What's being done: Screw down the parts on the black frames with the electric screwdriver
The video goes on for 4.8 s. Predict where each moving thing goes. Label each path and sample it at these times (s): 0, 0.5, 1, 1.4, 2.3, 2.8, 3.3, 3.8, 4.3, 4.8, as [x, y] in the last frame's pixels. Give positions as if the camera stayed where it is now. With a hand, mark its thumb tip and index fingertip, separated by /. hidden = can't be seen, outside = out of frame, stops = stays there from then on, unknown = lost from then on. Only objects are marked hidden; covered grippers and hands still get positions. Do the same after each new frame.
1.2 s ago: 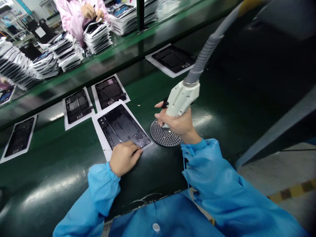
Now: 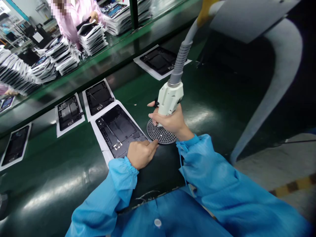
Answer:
white electric screwdriver: [169, 99] [166, 99] [177, 98] [179, 98] [169, 99] [141, 114] [139, 119] [175, 84] [171, 87] [173, 86]
black frame on white sheet: [119, 131] [121, 132] [123, 133] [122, 131] [118, 124] [113, 125] [112, 123] [115, 124] stops
left hand: [157, 147]/[157, 141] [121, 142]/[122, 141] [121, 146]/[120, 148] [133, 147]/[132, 149] [133, 144]/[135, 141] [135, 144]/[137, 141] [133, 144]/[136, 141] [131, 144]/[134, 141] [132, 144]/[134, 142] [132, 143]/[131, 139]
right hand: [148, 115]/[149, 108] [148, 115]/[148, 109] [149, 115]/[151, 110] [149, 116]/[151, 110] [136, 120]/[137, 109] [123, 128]/[124, 122] [121, 130]/[121, 124] [149, 102]/[152, 95] [147, 103]/[150, 97] [146, 104]/[151, 96]

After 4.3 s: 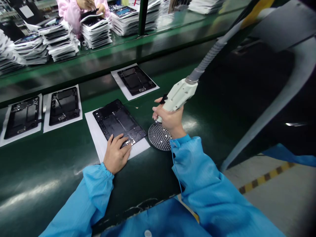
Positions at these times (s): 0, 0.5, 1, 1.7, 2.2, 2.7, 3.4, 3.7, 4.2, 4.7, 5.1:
white electric screwdriver: [179, 96] [185, 95] [147, 116] [143, 122] [175, 115] [170, 129] [187, 104] [188, 105] [226, 78] [256, 51] [255, 57]
black frame on white sheet: [118, 124] [117, 126] [114, 122] [114, 123] [114, 136] [95, 132] [112, 55] stops
black frame on white sheet: [64, 106] [64, 106] [64, 106] [64, 106] [64, 106] [64, 106] [58, 92] [55, 90] [192, 58] [181, 97] [183, 94]
left hand: [130, 148]/[132, 146] [129, 147]/[129, 143] [131, 147]/[130, 141] [131, 147]/[129, 143] [110, 151]/[104, 154] [87, 138]/[82, 146] [58, 120]/[62, 117] [60, 113]/[64, 111] [154, 131]/[161, 125] [171, 136]/[169, 137] [165, 138]/[169, 138]
right hand: [153, 108]/[156, 103] [154, 108]/[159, 101] [124, 129]/[126, 121] [121, 134]/[123, 129] [140, 130]/[143, 121] [149, 133]/[152, 133] [170, 113]/[163, 109] [169, 116]/[164, 110] [188, 94]/[185, 91] [207, 74]/[212, 69] [211, 75]/[214, 69]

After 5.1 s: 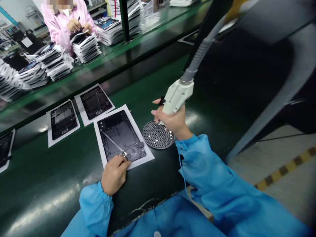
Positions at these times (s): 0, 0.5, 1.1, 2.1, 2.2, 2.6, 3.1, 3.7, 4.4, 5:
white electric screwdriver: [177, 97] [171, 100] [169, 100] [162, 106] [163, 107] [167, 108] [164, 113] [141, 126] [139, 127] [170, 91]
black frame on white sheet: [121, 138] [121, 136] [123, 136] [116, 142] [116, 142] [117, 141] [116, 142] [120, 129] stops
left hand: [127, 165]/[133, 163] [131, 162]/[134, 160] [124, 154]/[124, 153] [120, 158]/[118, 160] [121, 160]/[120, 160] [124, 162]/[122, 161] [121, 169]/[125, 165] [131, 155]/[135, 150] [129, 154]/[133, 150] unknown
right hand: [152, 111]/[154, 105] [149, 112]/[151, 107] [149, 113]/[152, 108] [140, 121]/[142, 117] [141, 122]/[142, 117] [141, 123]/[143, 118] [139, 126]/[143, 119] [121, 141]/[124, 137] [123, 139]/[129, 142] [149, 105]/[151, 99]

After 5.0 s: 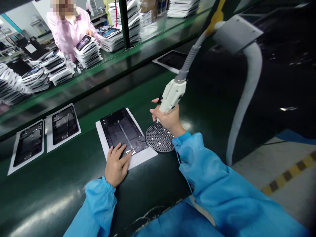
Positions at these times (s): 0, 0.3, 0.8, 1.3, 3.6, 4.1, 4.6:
white electric screwdriver: [172, 95] [170, 97] [175, 97] [148, 116] [143, 134] [151, 131] [149, 131]
black frame on white sheet: [121, 134] [122, 134] [123, 135] [121, 133] [74, 118] stops
right hand: [151, 109]/[153, 103] [150, 110]/[152, 105] [149, 110]/[154, 106] [120, 138]/[124, 129] [126, 145]/[126, 136] [129, 145]/[132, 143] [129, 145]/[138, 150]

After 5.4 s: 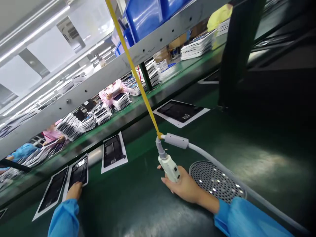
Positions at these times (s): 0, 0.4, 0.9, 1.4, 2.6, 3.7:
white electric screwdriver: [169, 168] [170, 168] [164, 165] [176, 165] [233, 139] [237, 120]
black frame on white sheet: [78, 173] [92, 174] [105, 194] [122, 221] [165, 175] [156, 175]
round perforated screw tray: [216, 182] [216, 182] [216, 182] [216, 182] [216, 182] [223, 169]
left hand: [80, 187]/[83, 188] [95, 187]/[97, 186] unknown
right hand: [162, 177]/[162, 174] [162, 177]/[161, 174] [161, 178]/[165, 174] [167, 179]/[166, 175] [195, 154]/[202, 151] [225, 129]/[232, 129]

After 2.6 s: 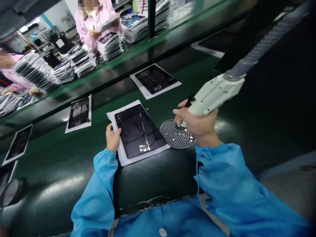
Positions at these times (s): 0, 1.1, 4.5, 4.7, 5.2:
white electric screwdriver: [215, 95] [226, 79] [196, 101] [194, 104] [189, 105]
black frame on white sheet: [139, 130] [131, 129] [131, 129] [131, 133] [130, 133]
round perforated screw tray: [177, 134] [188, 124] [165, 146] stops
left hand: [120, 127]/[114, 123] [189, 137]/[187, 108] unknown
right hand: [173, 110]/[180, 107] [209, 89]/[215, 89] [157, 117]/[160, 110] [158, 118]/[160, 112] [155, 119]/[158, 114]

